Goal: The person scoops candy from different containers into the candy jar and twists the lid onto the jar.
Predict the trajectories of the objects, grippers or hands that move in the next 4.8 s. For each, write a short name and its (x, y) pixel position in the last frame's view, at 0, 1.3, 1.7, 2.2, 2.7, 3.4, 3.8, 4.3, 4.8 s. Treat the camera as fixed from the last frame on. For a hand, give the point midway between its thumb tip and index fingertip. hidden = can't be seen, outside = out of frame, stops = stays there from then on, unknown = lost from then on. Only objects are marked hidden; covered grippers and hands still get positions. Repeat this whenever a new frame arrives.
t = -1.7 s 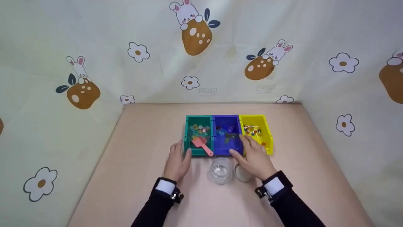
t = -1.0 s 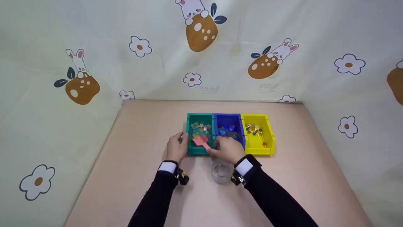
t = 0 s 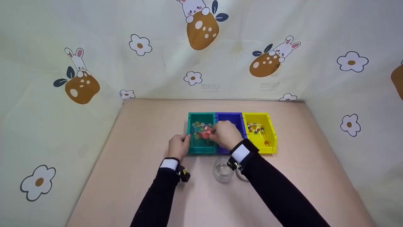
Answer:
pink plastic scoop: (206, 134) (199, 132) (198, 130) (197, 129) (200, 127) (204, 122) (209, 121) (216, 123) (224, 124)
scoopful of star-shaped candies: (200, 128) (198, 127) (197, 126) (196, 126) (198, 124) (198, 118) (204, 118) (214, 123) (222, 124)
right hand: (208, 138) (203, 139) (201, 134) (201, 133) (204, 132) (209, 137) (213, 135) (222, 136) (232, 137)

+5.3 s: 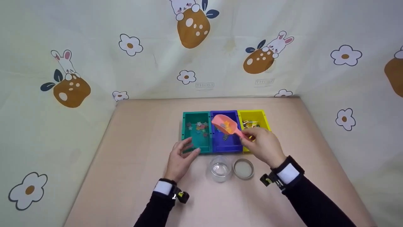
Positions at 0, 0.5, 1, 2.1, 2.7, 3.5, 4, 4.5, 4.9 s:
pink plastic scoop: (227, 126) (236, 138) (241, 149) (239, 161) (238, 161) (239, 152) (240, 140) (239, 137) (233, 140)
scoopful of star-shaped candies: (226, 125) (234, 137) (239, 149) (232, 164) (220, 168) stops
left hand: (193, 145) (209, 162) (217, 167) (217, 168) (217, 169) (207, 152) (188, 137) (179, 134) (181, 135)
right hand: (238, 138) (248, 149) (255, 159) (246, 164) (246, 163) (250, 157) (250, 146) (245, 141) (234, 141)

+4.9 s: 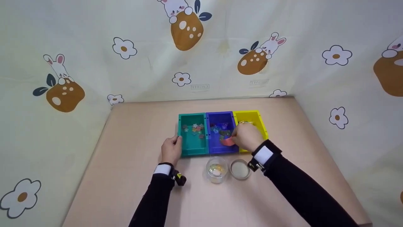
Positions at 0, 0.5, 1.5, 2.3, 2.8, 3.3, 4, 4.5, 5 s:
pink plastic scoop: (229, 141) (226, 137) (216, 131) (216, 128) (218, 124) (220, 123) (222, 121) (227, 118) (233, 120)
scoopful of round green and orange candies: (220, 131) (220, 131) (215, 126) (215, 125) (215, 121) (217, 120) (220, 119) (226, 118) (232, 119)
right hand: (230, 142) (228, 139) (220, 134) (220, 135) (223, 134) (225, 136) (229, 135) (235, 131) (242, 131)

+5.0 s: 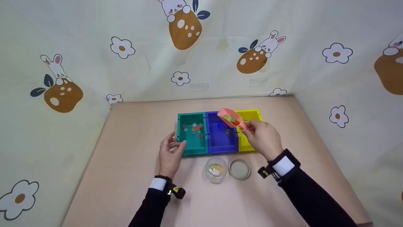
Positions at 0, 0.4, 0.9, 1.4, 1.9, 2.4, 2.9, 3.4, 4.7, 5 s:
pink plastic scoop: (232, 119) (237, 122) (235, 131) (235, 147) (235, 156) (232, 159) (234, 158) (237, 158) (256, 133) (261, 132)
scoopful of round green and orange candies: (231, 119) (235, 122) (234, 132) (233, 148) (231, 158) (229, 162) (216, 169) stops
left hand: (177, 139) (191, 148) (212, 165) (214, 169) (214, 169) (213, 169) (213, 169) (214, 169) (176, 134) (173, 134)
right hand: (241, 131) (248, 133) (249, 141) (249, 154) (247, 159) (240, 159) (239, 158) (243, 158) (265, 132) (267, 130)

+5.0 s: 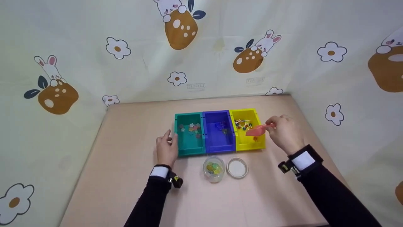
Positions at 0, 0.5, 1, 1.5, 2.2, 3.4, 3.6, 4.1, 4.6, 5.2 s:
pink plastic scoop: (258, 131) (254, 136) (250, 134) (248, 132) (242, 127) (243, 123) (244, 122) (245, 119) stops
scoopful of small lollipops: (243, 124) (243, 124) (243, 124) (243, 124) (241, 121) (242, 122) (244, 121) (245, 119) stops
left hand: (170, 134) (172, 135) (173, 136) (175, 136) (174, 136) (173, 136) (174, 136) (172, 135) (177, 136) (196, 154)
right hand: (264, 129) (258, 133) (254, 133) (253, 138) (247, 135) (249, 137) (250, 136) (252, 134) (254, 132) (259, 131)

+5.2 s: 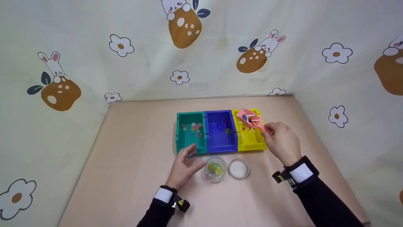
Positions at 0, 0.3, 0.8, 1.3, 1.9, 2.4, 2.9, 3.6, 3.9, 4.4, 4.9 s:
pink plastic scoop: (251, 120) (250, 120) (240, 134) (233, 154) (232, 161) (233, 160) (230, 158) (221, 145) (214, 140) (196, 141) hidden
scoopful of small lollipops: (249, 119) (248, 120) (238, 133) (230, 154) (215, 167) (213, 168) (213, 168) (213, 168) (213, 168) (213, 168) hidden
left hand: (198, 154) (206, 164) (213, 168) (213, 168) (213, 168) (212, 168) (208, 161) (176, 134) (171, 133) (176, 135) (177, 137)
right hand: (261, 132) (262, 132) (254, 143) (246, 157) (241, 160) (241, 160) (240, 160) (233, 148) (223, 143) (199, 142) (192, 139)

